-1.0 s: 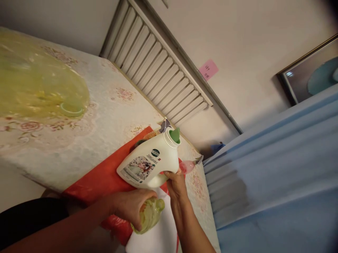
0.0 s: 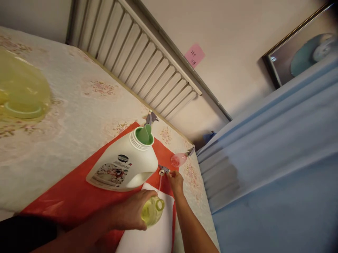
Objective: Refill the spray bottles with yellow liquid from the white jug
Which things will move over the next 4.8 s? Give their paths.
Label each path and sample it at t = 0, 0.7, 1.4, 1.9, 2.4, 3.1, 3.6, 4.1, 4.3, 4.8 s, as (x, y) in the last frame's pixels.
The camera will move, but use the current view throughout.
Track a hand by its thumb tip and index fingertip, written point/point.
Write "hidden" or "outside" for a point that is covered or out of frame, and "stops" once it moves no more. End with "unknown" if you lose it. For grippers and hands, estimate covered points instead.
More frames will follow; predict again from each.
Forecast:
yellow translucent spray bottle: (152, 211) (155, 207) (156, 199) (156, 199) (156, 199) (157, 200) (157, 200) (156, 202) (156, 201) (157, 199)
grey spray trigger head with tube: (164, 171) (172, 165) (215, 180) (182, 187) (178, 190) (177, 191) (175, 193) stops
left hand: (143, 226)/(156, 202) (147, 221)/(160, 198) (150, 212)/(161, 188) (150, 213)/(161, 187) (150, 213)/(161, 188) (150, 213)/(161, 189) (151, 212)/(162, 191) (154, 212)/(164, 188) (161, 208)/(169, 191) (163, 199)/(167, 191)
right hand: (168, 172)/(169, 174) (169, 165)/(169, 170) (208, 185)/(209, 180) (175, 194)/(175, 185) (170, 195)/(169, 189) (169, 198)/(168, 191) (164, 196)/(167, 192) (164, 195)/(169, 199) (165, 195)/(169, 199) (167, 197)/(168, 191)

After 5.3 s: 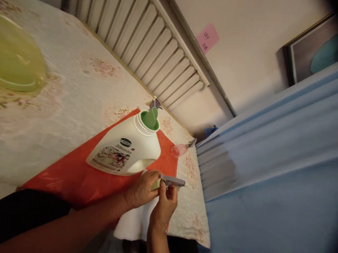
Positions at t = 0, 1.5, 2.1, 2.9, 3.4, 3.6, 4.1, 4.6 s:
left hand: (162, 186)/(164, 182) (164, 188)/(167, 182) (165, 188)/(167, 182) (164, 189)/(168, 181) (164, 189)/(167, 183) (165, 188)/(167, 183) (160, 191)/(166, 185) (152, 196)/(164, 183)

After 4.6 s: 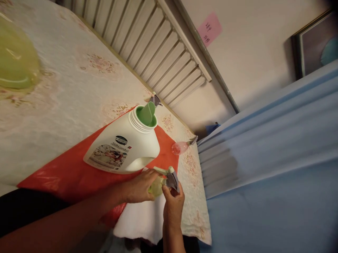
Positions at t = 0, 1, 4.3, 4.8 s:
yellow translucent spray bottle: (156, 187) (157, 185) (174, 137) (174, 137)
grey spray trigger head with tube: (172, 181) (173, 177) (182, 130) (182, 130)
left hand: (151, 194)/(164, 181) (153, 193)/(164, 174) unknown
right hand: (163, 185)/(167, 177) (152, 191)/(159, 180) (151, 114)/(157, 111) (156, 108)/(156, 110)

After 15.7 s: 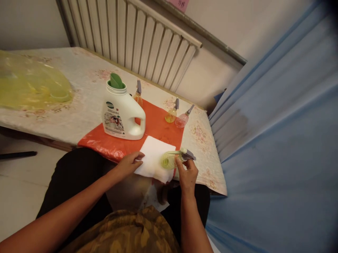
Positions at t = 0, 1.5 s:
yellow-green spray bottle with grey trigger: (171, 160) (191, 175)
right hand: (177, 159)/(179, 158) (198, 169)/(199, 164)

